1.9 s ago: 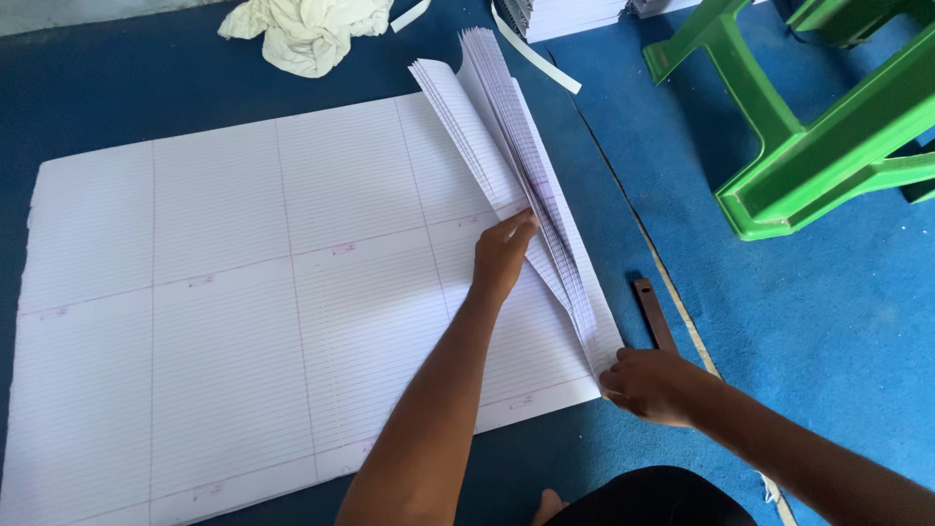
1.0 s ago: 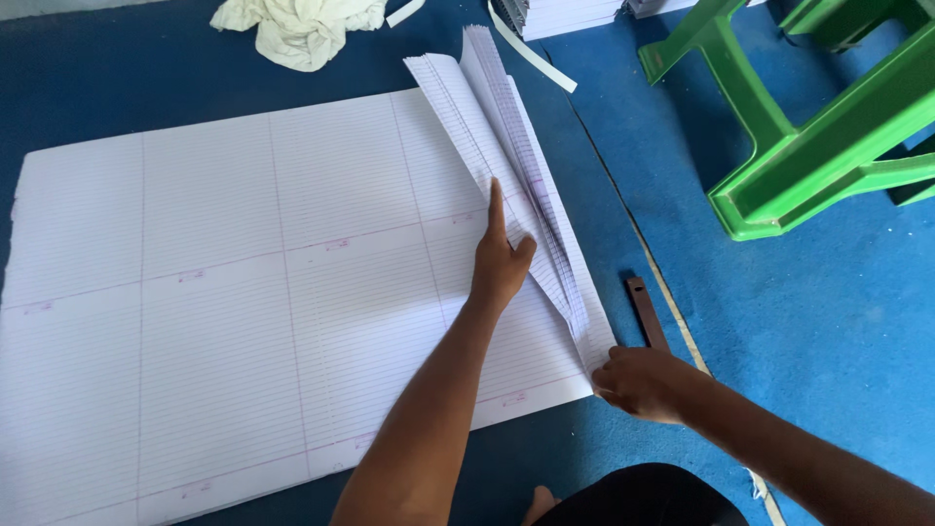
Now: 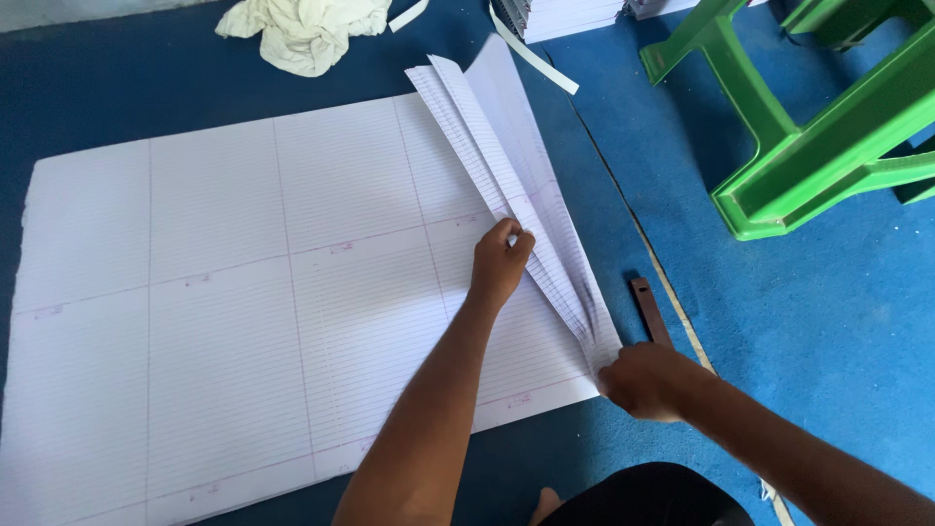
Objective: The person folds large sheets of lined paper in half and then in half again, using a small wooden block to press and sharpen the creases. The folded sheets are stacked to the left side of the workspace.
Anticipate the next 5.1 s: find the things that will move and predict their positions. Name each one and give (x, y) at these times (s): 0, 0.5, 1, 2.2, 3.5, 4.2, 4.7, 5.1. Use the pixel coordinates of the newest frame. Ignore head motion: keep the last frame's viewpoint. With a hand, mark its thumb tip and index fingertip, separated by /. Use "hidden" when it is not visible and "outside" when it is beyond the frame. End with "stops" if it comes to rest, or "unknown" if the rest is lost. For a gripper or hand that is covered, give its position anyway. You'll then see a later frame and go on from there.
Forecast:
bunch of large lined paper sheets: (311, 278) (308, 272) (303, 270) (310, 279) (294, 293) (293, 282) (291, 287) (331, 275)
left hand: (530, 235)/(526, 244) (512, 226)/(514, 232) (509, 213)/(475, 188) (494, 433)/(519, 439) outside/(1, 484) outside outside (31, 406)/(35, 402)
right hand: (617, 399)/(630, 397) (537, 282)/(565, 273) (529, 271)/(554, 265) (592, 275)/(593, 276) (589, 278)/(592, 283) (581, 249)/(590, 250) (589, 253)/(599, 258) (634, 226)/(643, 245)

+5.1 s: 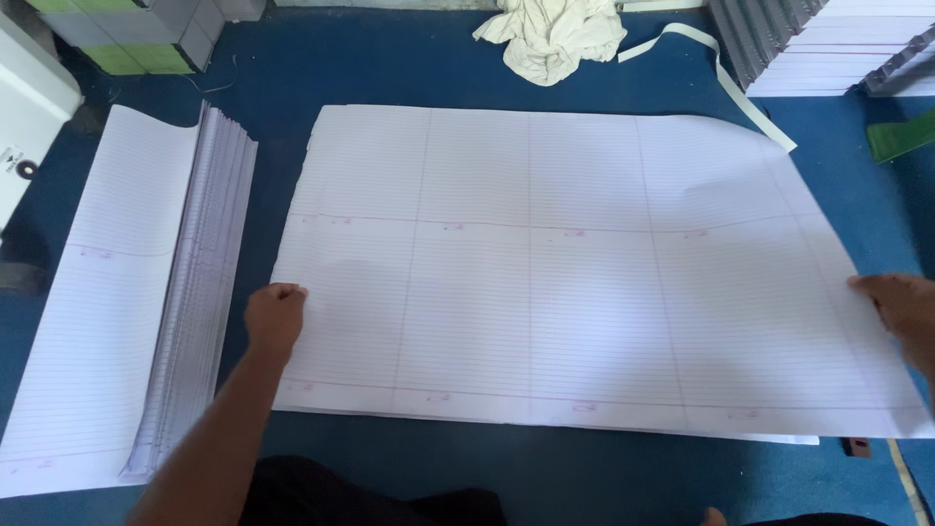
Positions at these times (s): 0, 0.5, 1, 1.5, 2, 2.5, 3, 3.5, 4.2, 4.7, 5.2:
bunch of large lined paper sheets: (548, 256) (610, 258) (591, 261) (556, 237) (543, 245) (521, 248) (505, 251) (498, 252) stops
left hand: (303, 291)/(301, 290) (367, 287)/(362, 287) (382, 292)/(374, 298) (408, 284)/(405, 274) (475, 264)/(473, 271) (441, 269)/(433, 279) (394, 268)/(391, 272) (385, 268)/(380, 273) (378, 269)/(375, 269) stops
right hand: (855, 289)/(857, 313) (883, 237)/(889, 258) (708, 218)/(717, 231) (523, 267)/(537, 280) (471, 274)/(485, 289) (492, 275)/(503, 270) (597, 267)/(624, 236) (592, 272)/(625, 250) (605, 260)/(620, 240) (593, 267)/(611, 238) (587, 274)/(612, 241)

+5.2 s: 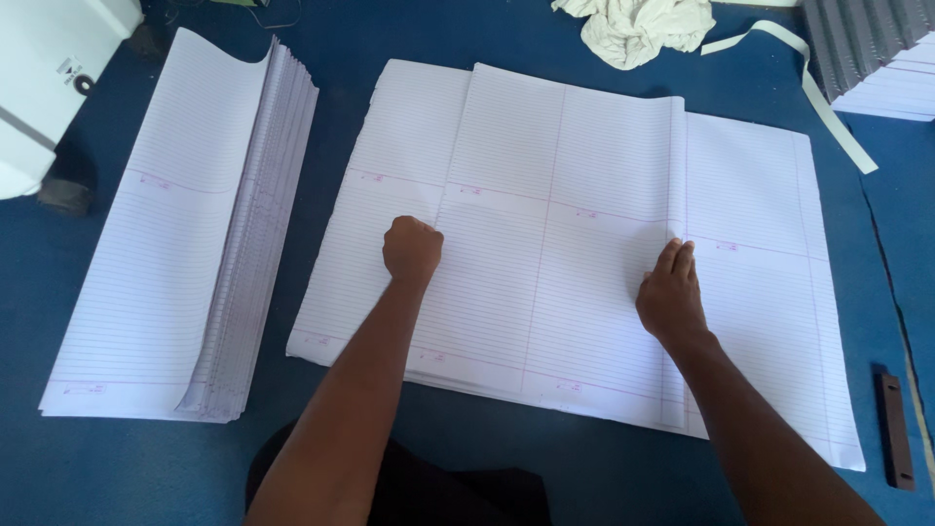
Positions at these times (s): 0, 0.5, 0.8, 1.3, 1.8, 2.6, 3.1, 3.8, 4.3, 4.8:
small dark brown wooden block: (896, 430) (896, 430) (896, 430) (896, 430) outside (813, 301) (719, 329) (721, 245) (705, 177) (701, 127)
left hand: (431, 236)/(429, 236) (489, 255)/(463, 243) (509, 282)/(473, 236) (502, 283)/(495, 219) (503, 284)/(497, 219) (504, 282)/(497, 218) (504, 282)/(497, 218) (504, 282)/(493, 223) (503, 281)/(492, 222) (504, 276)/(495, 214)
right hand: (650, 273)/(681, 243) (656, 270)/(686, 241) (716, 288)/(729, 271) (859, 384)/(884, 367) (863, 457)/(887, 463) (746, 307)/(742, 286) (684, 347)/(649, 319) (698, 269)/(673, 253) (696, 209)/(673, 194) (692, 166)/(681, 149)

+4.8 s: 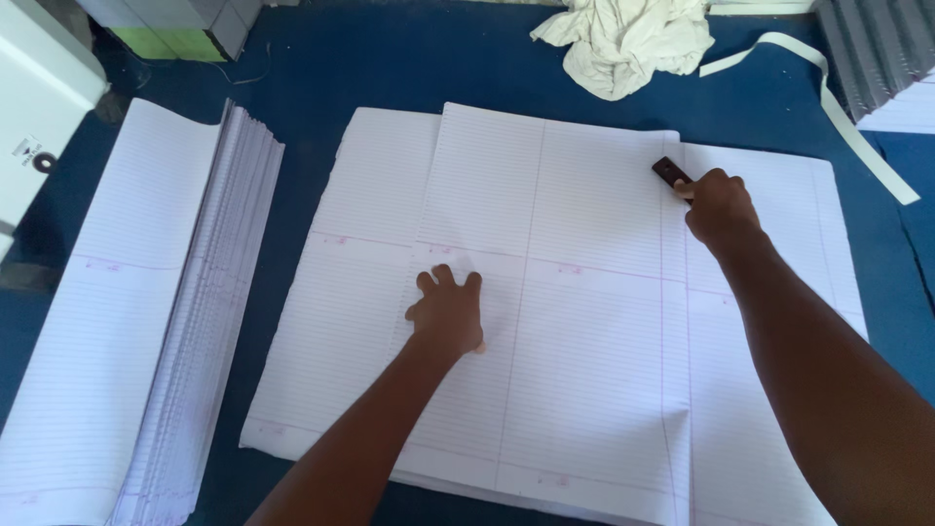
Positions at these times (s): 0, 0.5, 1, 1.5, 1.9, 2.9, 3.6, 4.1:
small dark brown wooden block: (688, 191) (683, 161) (687, 192) (696, 270) (699, 369) outside outside (828, 435)
left hand: (480, 350)/(470, 278) (476, 349)/(469, 275) (477, 347)/(471, 276) (479, 343)/(468, 284) (476, 345)/(463, 304) (481, 345)/(461, 322) (482, 345)/(456, 329) (478, 352)/(458, 319)
right hand: (694, 211)/(681, 191) (690, 182)/(673, 159) (699, 206)/(687, 177) (706, 275)/(684, 247) (711, 350)/(678, 319) (717, 522)/(682, 490) (728, 525)/(691, 491) (820, 446)/(825, 400)

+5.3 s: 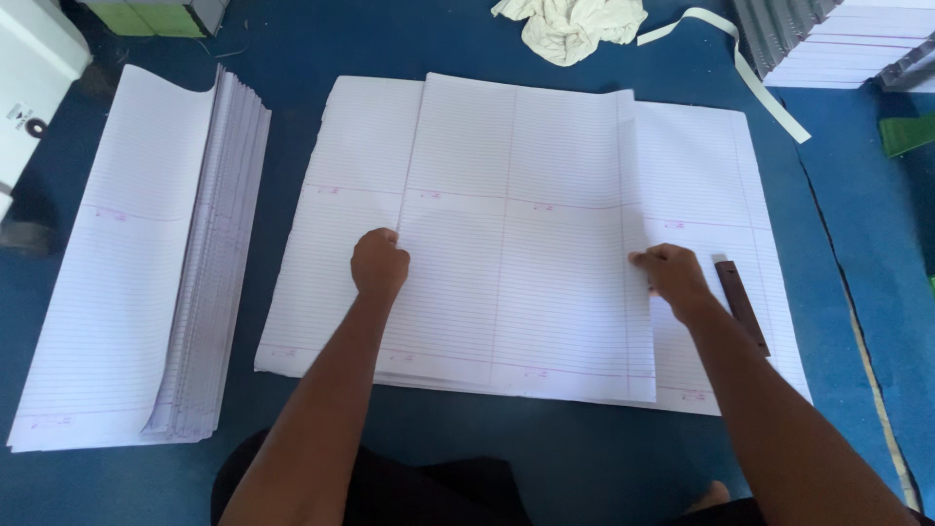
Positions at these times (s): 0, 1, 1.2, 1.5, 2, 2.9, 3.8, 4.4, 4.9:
bunch of large lined paper sheets: (519, 231) (519, 230) (520, 230) (508, 234) (499, 232) (490, 229) stops
left hand: (396, 253)/(393, 239) (423, 254)/(429, 242) (424, 254)/(428, 242) (432, 256)/(429, 244) (453, 262)/(429, 253) (447, 270)/(426, 251) (423, 258)/(426, 251) (425, 259)/(428, 250) (434, 261)/(429, 253)
right hand: (630, 253)/(636, 261) (570, 245)/(564, 232) (582, 248)/(593, 216) (549, 259)/(576, 215) (530, 246)/(546, 216) (521, 252)/(539, 213) (503, 258)/(522, 216) stops

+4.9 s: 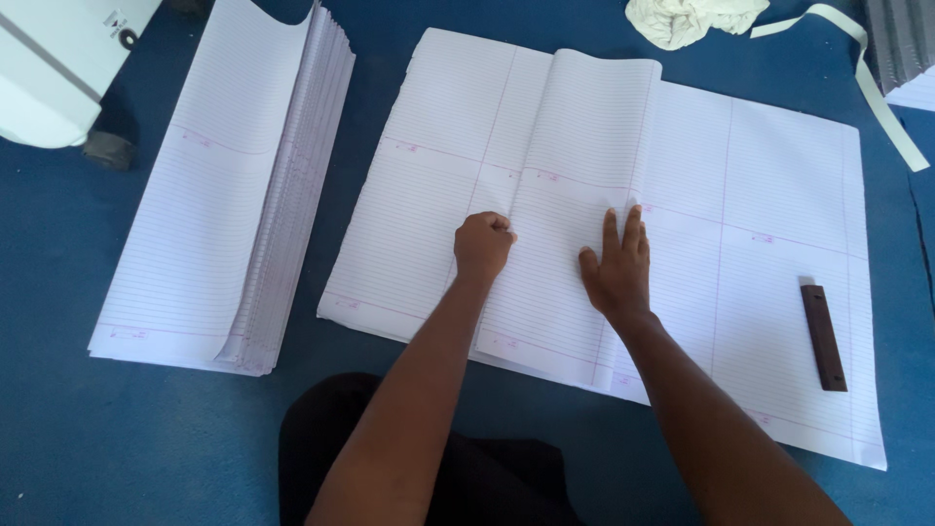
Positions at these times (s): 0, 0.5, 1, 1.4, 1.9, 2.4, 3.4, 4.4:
small dark brown wooden block: (824, 338) (824, 338) (825, 343) (825, 348) (681, 257) (636, 261) (654, 144) (667, 77)
left hand: (511, 237)/(507, 228) (528, 236)/(530, 224) (547, 278)/(537, 217) (544, 279)/(559, 209) (546, 281)/(561, 208) (547, 279)/(560, 207) (546, 274)/(554, 204) (541, 252)/(556, 199)
right hand: (586, 253)/(614, 214) (598, 242)/(624, 210) (756, 296)/(797, 250) (805, 356)/(832, 333) (697, 277)/(673, 234) (657, 293)/(619, 258) (662, 168)/(641, 141) (673, 96)/(660, 73)

